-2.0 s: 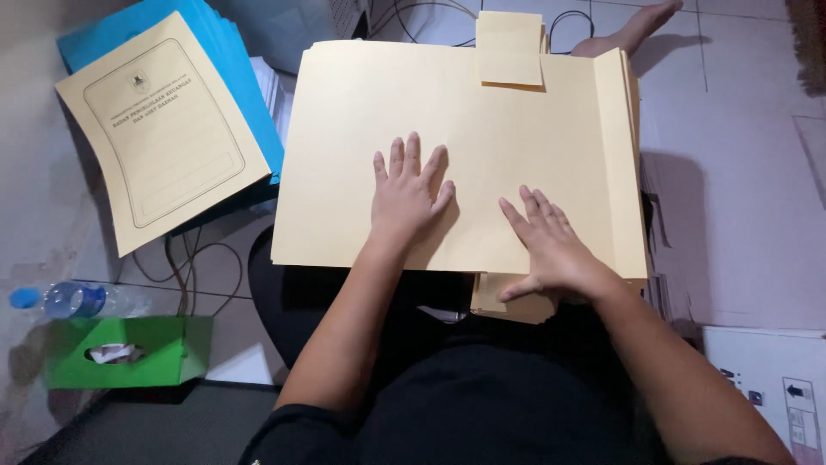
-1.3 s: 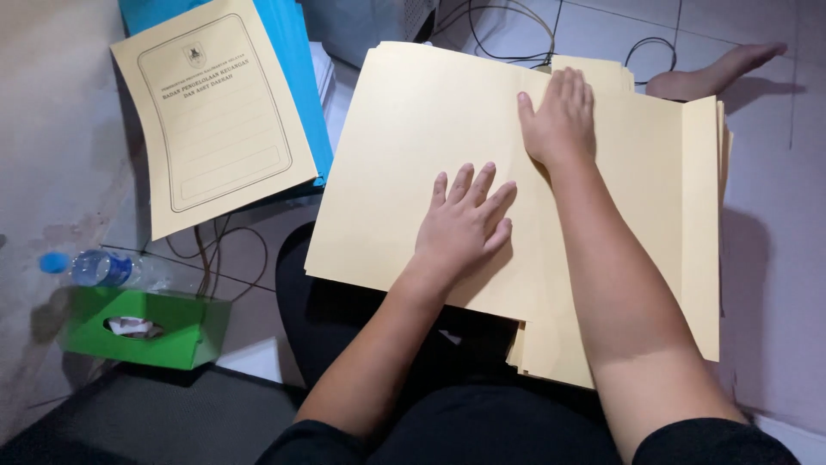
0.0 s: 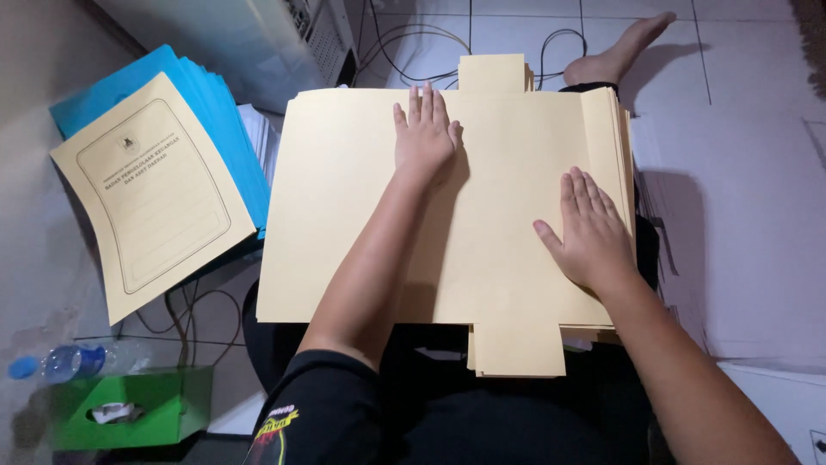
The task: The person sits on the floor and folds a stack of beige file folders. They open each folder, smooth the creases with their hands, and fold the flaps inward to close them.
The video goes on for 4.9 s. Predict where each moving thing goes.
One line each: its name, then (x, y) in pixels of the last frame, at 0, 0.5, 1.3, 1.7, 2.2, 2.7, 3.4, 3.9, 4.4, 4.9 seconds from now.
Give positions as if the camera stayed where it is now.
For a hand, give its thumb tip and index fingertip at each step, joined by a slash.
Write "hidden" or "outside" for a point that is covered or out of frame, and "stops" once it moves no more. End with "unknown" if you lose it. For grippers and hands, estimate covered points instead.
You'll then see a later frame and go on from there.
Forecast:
beige file folder: (449, 209) (429, 238) (398, 223) (398, 223) (398, 223) (398, 223) (398, 223) (398, 223) hidden hidden
beige file folder with printed cover: (152, 196) (152, 196) (154, 207) (481, 198) (514, 205) (509, 212) (505, 211) (479, 214) (446, 221) (438, 203)
left hand: (456, 122)/(437, 94) (420, 262)/(409, 214) (202, 222)/(197, 187) (534, 339)/(551, 300) (436, 232)/(435, 196) (440, 250)/(433, 209) (441, 246)/(435, 200) (410, 235)/(427, 194) (332, 229)/(313, 183) (412, 208)/(406, 173)
right hand: (535, 223)/(566, 182) (418, 246)/(445, 189) (373, 241)/(398, 195) (550, 239)/(545, 202) (593, 243)/(611, 200) (593, 246)/(612, 204) (581, 234)/(590, 192) (417, 261)/(426, 218) (417, 273)/(424, 224) (411, 173)/(418, 138)

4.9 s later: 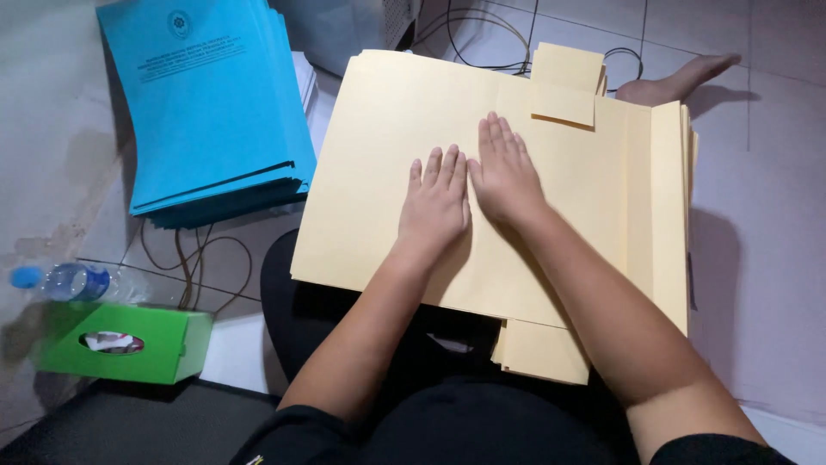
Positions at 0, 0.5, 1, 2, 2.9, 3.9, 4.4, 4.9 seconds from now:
left hand: (463, 194)/(463, 157) (465, 184)/(459, 149) (437, 179)/(445, 151) (521, 204)/(516, 161) (509, 192)/(507, 159) (492, 193)/(496, 155) (479, 178)/(474, 145) (360, 130)/(327, 136)
right hand: (472, 158)/(484, 125) (468, 183)/(486, 143) (468, 130)/(492, 93) (613, 182)/(644, 154) (549, 332)/(573, 253) (502, 104)/(544, 75) (616, 195)/(652, 173) (560, 246)/(597, 211)

